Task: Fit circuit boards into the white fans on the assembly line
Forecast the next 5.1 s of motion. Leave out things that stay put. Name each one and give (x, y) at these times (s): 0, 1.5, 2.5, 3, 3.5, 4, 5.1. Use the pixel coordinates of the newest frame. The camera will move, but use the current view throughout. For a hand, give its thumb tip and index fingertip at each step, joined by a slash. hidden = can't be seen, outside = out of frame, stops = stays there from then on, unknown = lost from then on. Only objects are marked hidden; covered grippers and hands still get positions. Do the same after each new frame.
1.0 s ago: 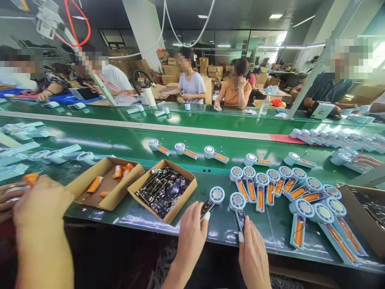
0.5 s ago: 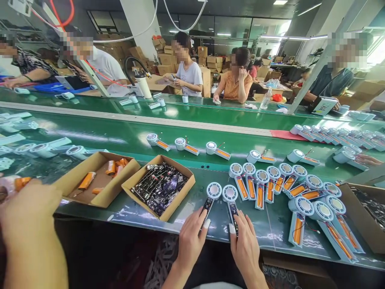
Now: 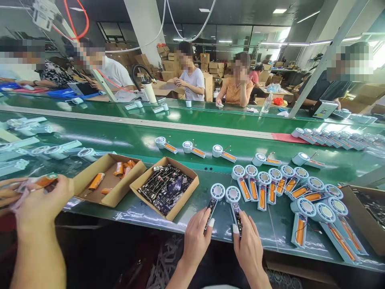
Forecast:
white handheld fan: (215, 199) (214, 197) (218, 196) (235, 144) (249, 142) (264, 149) (264, 149)
white handheld fan: (235, 202) (233, 199) (231, 196) (247, 141) (258, 141) (272, 148) (272, 148)
white handheld fan: (192, 149) (192, 149) (192, 149) (192, 149) (192, 149) (215, 149) (223, 203)
white handheld fan: (222, 153) (222, 153) (222, 153) (222, 153) (222, 153) (225, 143) (238, 197)
left hand: (208, 220)/(212, 207) (206, 219)/(212, 205) (211, 210)/(221, 209) (209, 205)/(214, 205) (211, 206)/(216, 205) (209, 200)/(215, 201) (180, 178)/(179, 178)
right hand: (238, 229)/(237, 212) (235, 224)/(234, 210) (222, 219)/(225, 208) (249, 166)/(249, 163) (255, 154)/(256, 150) (227, 152)/(228, 149) (231, 222)/(235, 205)

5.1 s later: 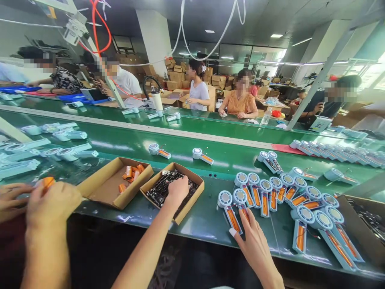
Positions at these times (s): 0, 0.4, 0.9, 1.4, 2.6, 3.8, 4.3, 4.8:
white handheld fan: (228, 207) (234, 205) (229, 200) (225, 199) (222, 204) (225, 200) (223, 202) (221, 201)
black circuit board: hidden (188, 186) (194, 210) (210, 223) (212, 221) (216, 219) (209, 218) (210, 219)
left hand: (187, 183)/(186, 183) (186, 183)/(186, 185) (191, 194)/(186, 197) (213, 224)/(216, 216) (211, 223)/(217, 228) (211, 221)/(217, 227) (208, 220)/(212, 215) (207, 220)/(212, 216)
right hand: (234, 227)/(238, 211) (240, 221)/(232, 217) (231, 215)/(222, 213) (228, 217)/(220, 214) (222, 219)/(219, 224) (225, 217)/(220, 217) (225, 210)/(221, 210) (219, 215)/(213, 216)

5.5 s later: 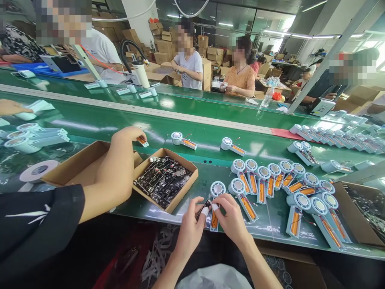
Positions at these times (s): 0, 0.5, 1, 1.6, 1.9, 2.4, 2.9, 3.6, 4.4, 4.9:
black circuit board: (203, 210) (206, 211) (201, 210) (203, 206) (202, 208) (203, 207) (210, 207) (215, 206) (231, 222) (228, 211)
left hand: (204, 210)/(206, 202) (205, 213)/(212, 204) (207, 208)/(213, 205) (198, 212)/(212, 199) (197, 215)/(213, 203) (203, 208)/(206, 201) (204, 214)/(213, 204) (209, 213)/(217, 204) (217, 209)/(219, 207) (212, 208)/(214, 203)
right hand: (216, 204)/(211, 206) (219, 204)/(212, 207) (216, 203)/(209, 204) (219, 205)/(214, 206) (218, 199)/(217, 198) (214, 202)/(211, 203) (219, 205)/(211, 209) (217, 201)/(212, 201) (224, 215)/(225, 205) (224, 213)/(226, 202)

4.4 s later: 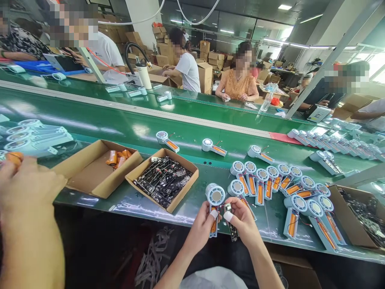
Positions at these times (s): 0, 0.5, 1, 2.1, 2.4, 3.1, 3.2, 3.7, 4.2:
white handheld fan: (215, 203) (212, 201) (212, 207) (215, 204) (217, 202) (219, 196) (219, 193) (225, 190) (225, 190)
black circuit board: (231, 221) (228, 211) (221, 226) (222, 220) (217, 215) (217, 205) (218, 202) (201, 193) (201, 193)
left hand: (217, 209)/(218, 207) (213, 208)/(214, 204) (210, 210)/(213, 210) (213, 207)/(215, 202) (215, 212)/(210, 198) (210, 204)/(215, 206) (197, 195)/(202, 198) (181, 169)/(182, 171) (225, 201)/(222, 199)
right hand: (224, 214)/(225, 205) (224, 213)/(226, 202) (214, 231)/(220, 243) (219, 224)/(220, 209) (221, 223)/(220, 203) (220, 218)/(222, 198) (221, 214)/(223, 196) (241, 223)/(238, 208) (243, 202)/(236, 201)

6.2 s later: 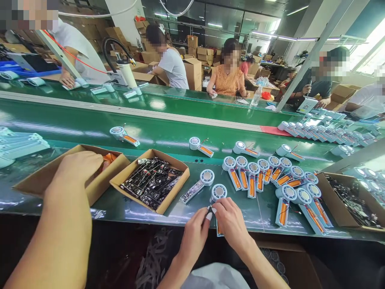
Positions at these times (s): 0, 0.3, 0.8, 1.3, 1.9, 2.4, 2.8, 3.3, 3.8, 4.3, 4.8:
left hand: (207, 215)/(214, 213) (203, 213)/(214, 209) (206, 210)/(213, 209) (206, 214)/(210, 217) (205, 215)/(211, 208) (211, 210)/(214, 214) (206, 214)/(209, 205) (207, 214)/(213, 207) (206, 213)/(212, 206) (203, 217)/(212, 205) (200, 221)/(212, 210)
right hand: (217, 208)/(212, 212) (218, 208)/(209, 208) (232, 212)/(215, 209) (228, 215)/(218, 219) (219, 208)/(214, 209) (218, 212)/(212, 215) (220, 208)/(213, 210) (219, 207)/(214, 211) (221, 207)/(212, 205) (224, 216)/(214, 221) (216, 207)/(213, 207)

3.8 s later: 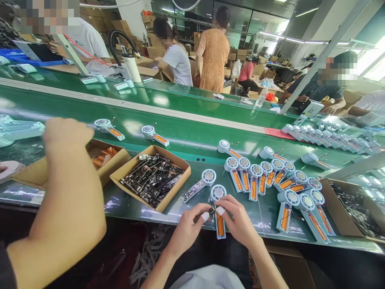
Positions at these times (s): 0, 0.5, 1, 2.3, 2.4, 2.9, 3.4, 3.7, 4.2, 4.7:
black circuit board: (204, 214) (206, 214) (208, 214) (202, 222) (202, 221) (224, 235) (231, 227) (229, 215) (223, 230) (226, 231)
left hand: (207, 215)/(213, 208) (203, 218)/(213, 206) (200, 222)/(213, 212) (208, 220)/(215, 218) (207, 220)/(215, 217) (209, 220)/(214, 216) (225, 227)/(225, 213) (216, 214)/(220, 204) (213, 211)/(217, 205) (216, 212)/(223, 207)
right hand: (222, 209)/(214, 206) (225, 219)/(215, 223) (218, 209)/(215, 209) (218, 213)/(210, 215) (218, 213)/(210, 214) (220, 220)/(217, 216) (221, 227)/(220, 226) (225, 216)/(225, 206) (222, 229)/(221, 232) (224, 215)/(226, 239)

